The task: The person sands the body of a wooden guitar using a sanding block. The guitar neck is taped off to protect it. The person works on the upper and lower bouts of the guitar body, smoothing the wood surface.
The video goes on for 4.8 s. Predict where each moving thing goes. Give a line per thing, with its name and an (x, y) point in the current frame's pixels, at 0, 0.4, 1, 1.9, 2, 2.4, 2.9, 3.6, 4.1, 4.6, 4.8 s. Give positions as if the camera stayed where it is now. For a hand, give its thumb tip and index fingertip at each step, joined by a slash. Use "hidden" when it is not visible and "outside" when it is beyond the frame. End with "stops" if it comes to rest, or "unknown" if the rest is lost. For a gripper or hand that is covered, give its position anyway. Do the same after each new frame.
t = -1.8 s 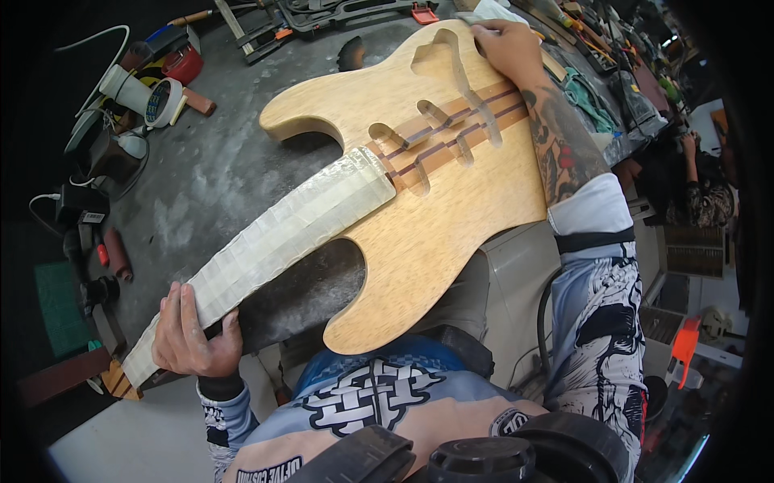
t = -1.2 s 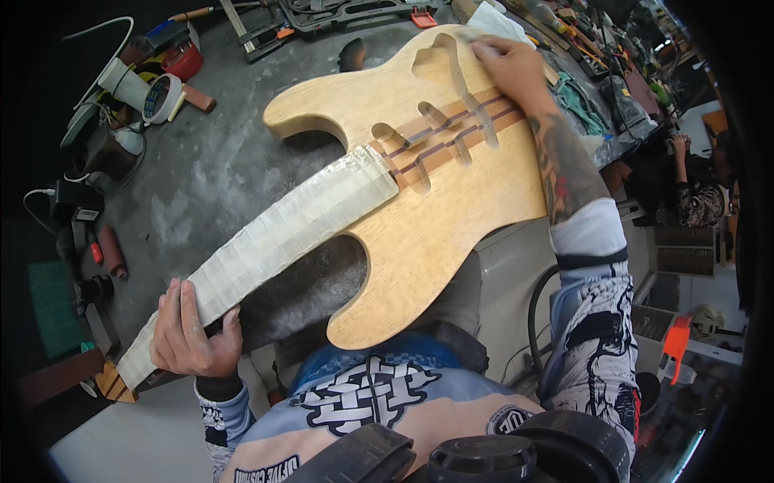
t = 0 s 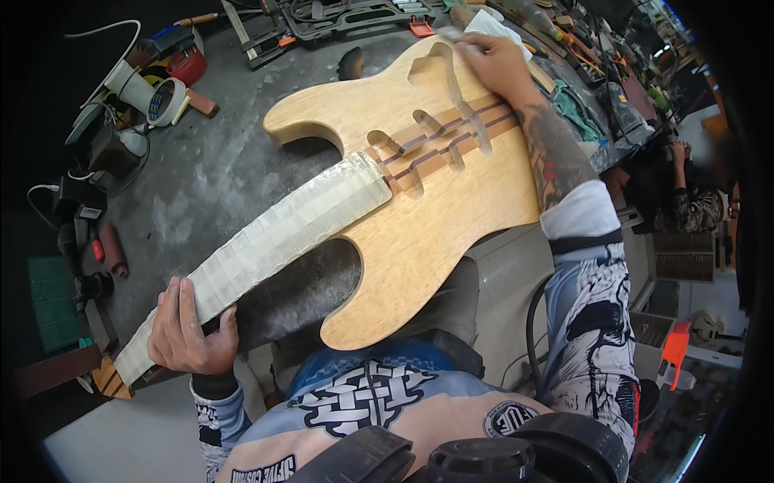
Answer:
small grey sanding block: (449, 35) (442, 35) (490, 44) (472, 55) (496, 60) (482, 60) (480, 59) (484, 69) (475, 73) (475, 73) (518, 66)
right hand: (469, 44)/(468, 40) (462, 45)/(460, 38) (473, 49)/(475, 45) (478, 72)/(481, 65) (492, 76)/(495, 71) (479, 81)/(478, 73) (479, 74)/(481, 69) (483, 86)/(485, 77) (492, 85)/(492, 81) (488, 86)/(488, 76) (510, 74)/(512, 71)

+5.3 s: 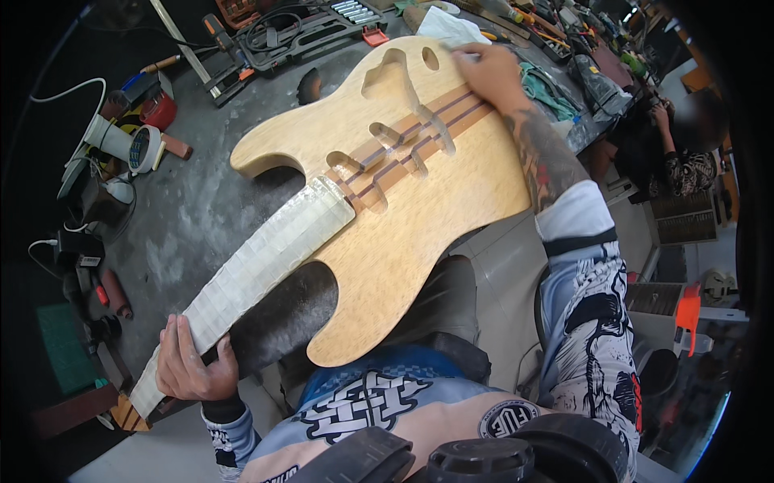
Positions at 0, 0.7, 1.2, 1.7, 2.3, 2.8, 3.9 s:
small grey sanding block: (452, 47) (434, 64) (435, 72) (489, 57) (424, 57) (435, 59) (479, 53)
right hand: (458, 53)/(461, 48) (459, 67)/(460, 60) (454, 81)/(455, 75) (474, 65)/(473, 60) (447, 64)/(445, 58) (456, 67)/(454, 59) (470, 63)/(471, 59)

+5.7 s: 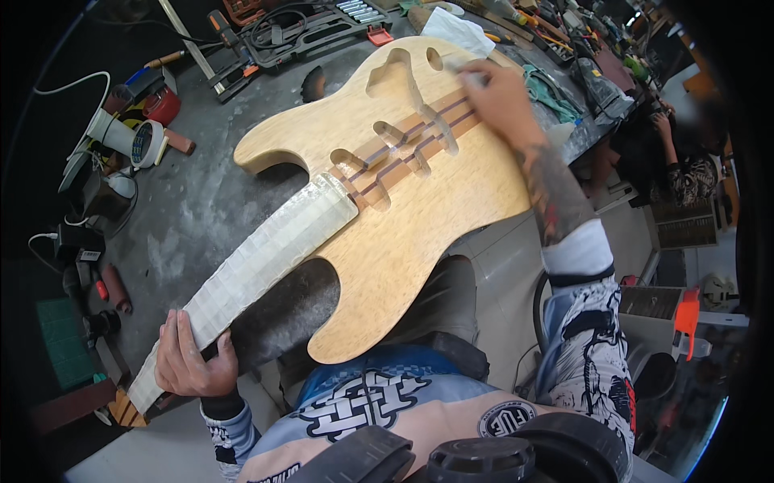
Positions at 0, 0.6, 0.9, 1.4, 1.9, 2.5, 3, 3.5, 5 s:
small grey sanding block: (457, 64) (443, 58) (431, 54) (404, 46) (407, 44) (468, 66) (458, 71) (422, 73) (445, 74)
wooden guitar with taped neck: (357, 194) (355, 193) (355, 193) (351, 196) (355, 192) (359, 190) (357, 190) (345, 193) (333, 196)
right hand: (452, 82)/(449, 73) (453, 75)/(452, 67) (441, 66)/(438, 58) (432, 49)/(430, 44) (433, 57)/(430, 50) (469, 81)/(467, 76) (467, 86)/(464, 78) (460, 78)/(457, 71) (469, 83)/(466, 79)

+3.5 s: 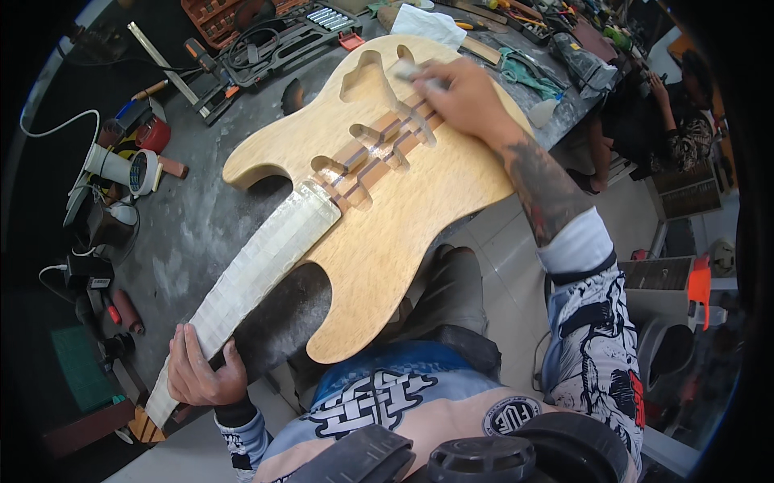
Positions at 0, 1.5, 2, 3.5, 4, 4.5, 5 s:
small grey sanding block: (405, 70) (427, 68) (432, 74) (429, 81) (460, 82) (470, 57) (449, 50)
right hand: (443, 70)/(440, 64) (452, 74)/(449, 70) (460, 81)/(458, 75) (458, 85)/(456, 77) (473, 106)/(465, 95) (468, 76)/(465, 69) (449, 64)/(444, 58)

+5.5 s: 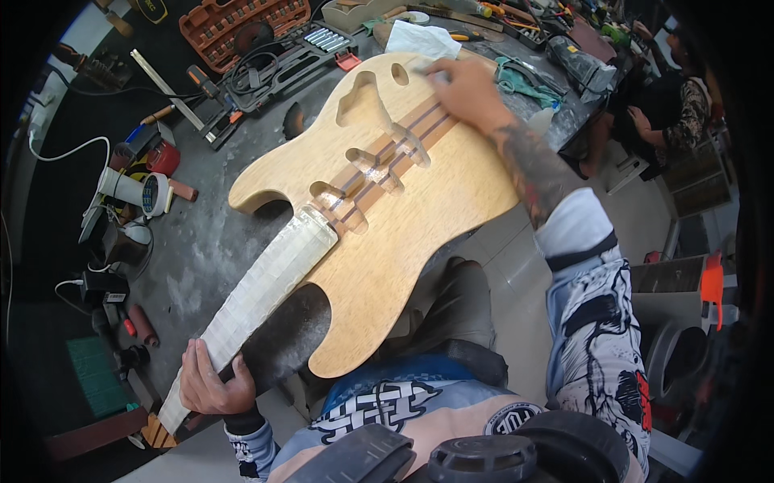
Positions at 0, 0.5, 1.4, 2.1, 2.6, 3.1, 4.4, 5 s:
small grey sanding block: (422, 66) (398, 75) (456, 70) (430, 70) (411, 74) (407, 74) (452, 64) (382, 99)
left hand: (237, 353)/(196, 340) (236, 355)/(194, 342) (240, 354)/(197, 340) (240, 356)/(196, 343) (240, 357)/(196, 343) (240, 358)/(196, 342) (223, 345)/(190, 330) (234, 352)/(195, 338)
right hand: (430, 80)/(428, 71) (432, 70)/(426, 66) (472, 80)/(475, 67) (437, 81)/(439, 72) (434, 79)/(435, 70) (430, 69)/(431, 62) (441, 80)/(442, 77) (412, 104)/(414, 98)

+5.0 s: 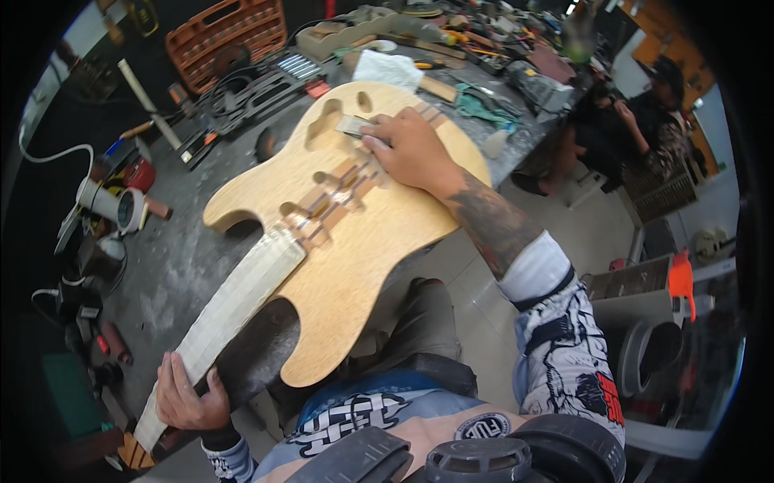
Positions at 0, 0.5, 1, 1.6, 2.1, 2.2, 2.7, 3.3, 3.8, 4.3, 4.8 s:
small grey sanding block: (352, 126) (386, 104) (358, 105) (410, 91) (432, 96) (364, 125) (410, 105) (378, 123) (376, 124) (375, 123) (400, 104)
right hand: (380, 131)/(382, 125) (398, 118)/(397, 110) (388, 107)/(388, 102) (403, 104)/(402, 103) (419, 109)/(417, 103) (391, 129)/(388, 120) (412, 117)/(408, 112) (409, 124)/(409, 120) (408, 121)/(407, 116) (400, 130)/(398, 121) (402, 120)/(399, 113)

